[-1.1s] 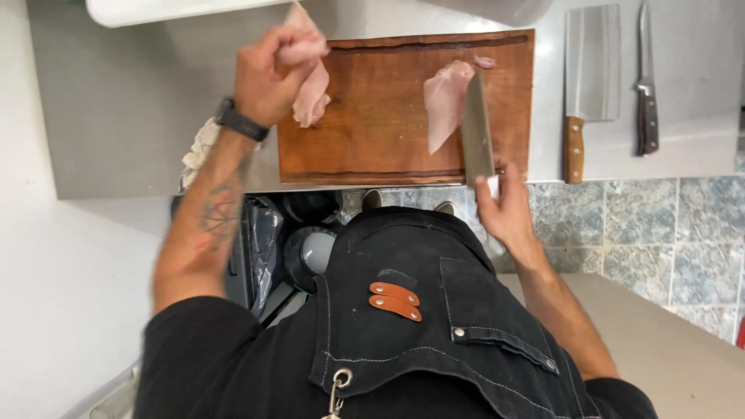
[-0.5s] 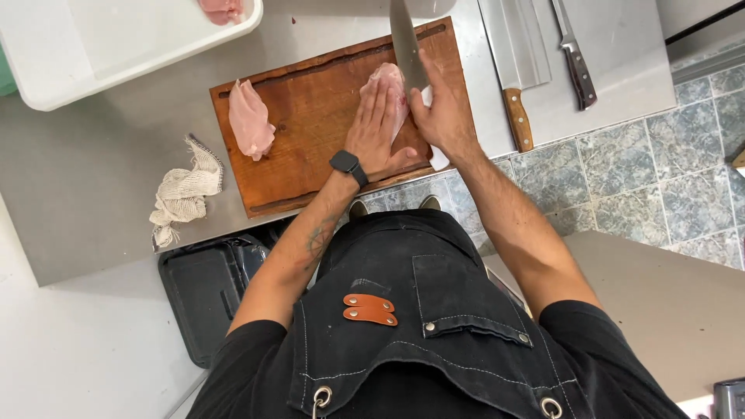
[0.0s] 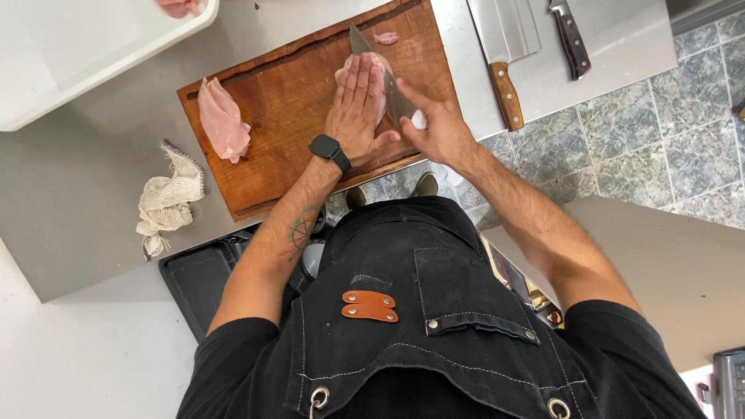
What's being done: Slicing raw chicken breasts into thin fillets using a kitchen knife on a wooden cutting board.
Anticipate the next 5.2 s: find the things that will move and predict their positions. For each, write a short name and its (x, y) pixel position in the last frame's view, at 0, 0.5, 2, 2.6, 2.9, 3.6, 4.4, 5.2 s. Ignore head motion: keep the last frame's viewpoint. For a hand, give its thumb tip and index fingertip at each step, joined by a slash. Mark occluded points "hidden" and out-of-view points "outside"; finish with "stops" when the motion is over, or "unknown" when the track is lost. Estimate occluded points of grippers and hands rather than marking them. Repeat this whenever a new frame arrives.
white-handled chef's knife: (392, 93) (406, 141) (403, 175) (418, 128) (401, 53) (398, 71) (410, 150) (366, 69)
thin chicken fillet: hidden hidden (321, 102) (206, 97) (218, 117) stops
left hand: (401, 138)/(375, 67) (394, 121)/(373, 62) (295, 90)/(297, 92) (205, 154)/(206, 131) (360, 164)/(344, 120) (407, 130)/(379, 63) (390, 90)/(369, 53) (338, 73)/(342, 79)
right hand: (405, 120)/(400, 79) (414, 157)/(406, 121) (424, 201)/(414, 162) (428, 165)/(427, 116) (409, 76)/(408, 34) (409, 96)/(404, 58) (426, 170)/(419, 136) (376, 96)/(378, 54)

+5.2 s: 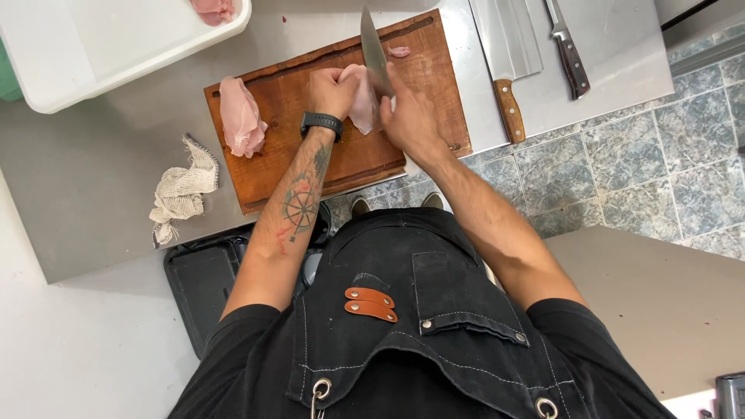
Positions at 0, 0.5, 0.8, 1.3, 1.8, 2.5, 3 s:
white-handled chef's knife: (380, 76) (407, 170) (427, 183) (464, 156) (465, 170) (421, 149) (416, 178)
raw chicken breast: (368, 102) (368, 102) (368, 102) (385, 87) (396, 91) (401, 128) (401, 128)
thin chicken fillet: (356, 91) (327, 94) (213, 70) (237, 110) stops
left hand: (354, 79)/(357, 85) (307, 78)/(312, 79) (213, 85)/(212, 80) (401, 110)/(375, 89) (385, 113)/(394, 101) (403, 133)/(397, 96) (401, 135)/(396, 94)
right hand: (387, 100)/(391, 63) (424, 194)/(417, 159) (435, 202)/(434, 167) (461, 181)/(460, 173) (464, 185)/(469, 168) (417, 171)/(431, 139) (418, 203)/(425, 168)

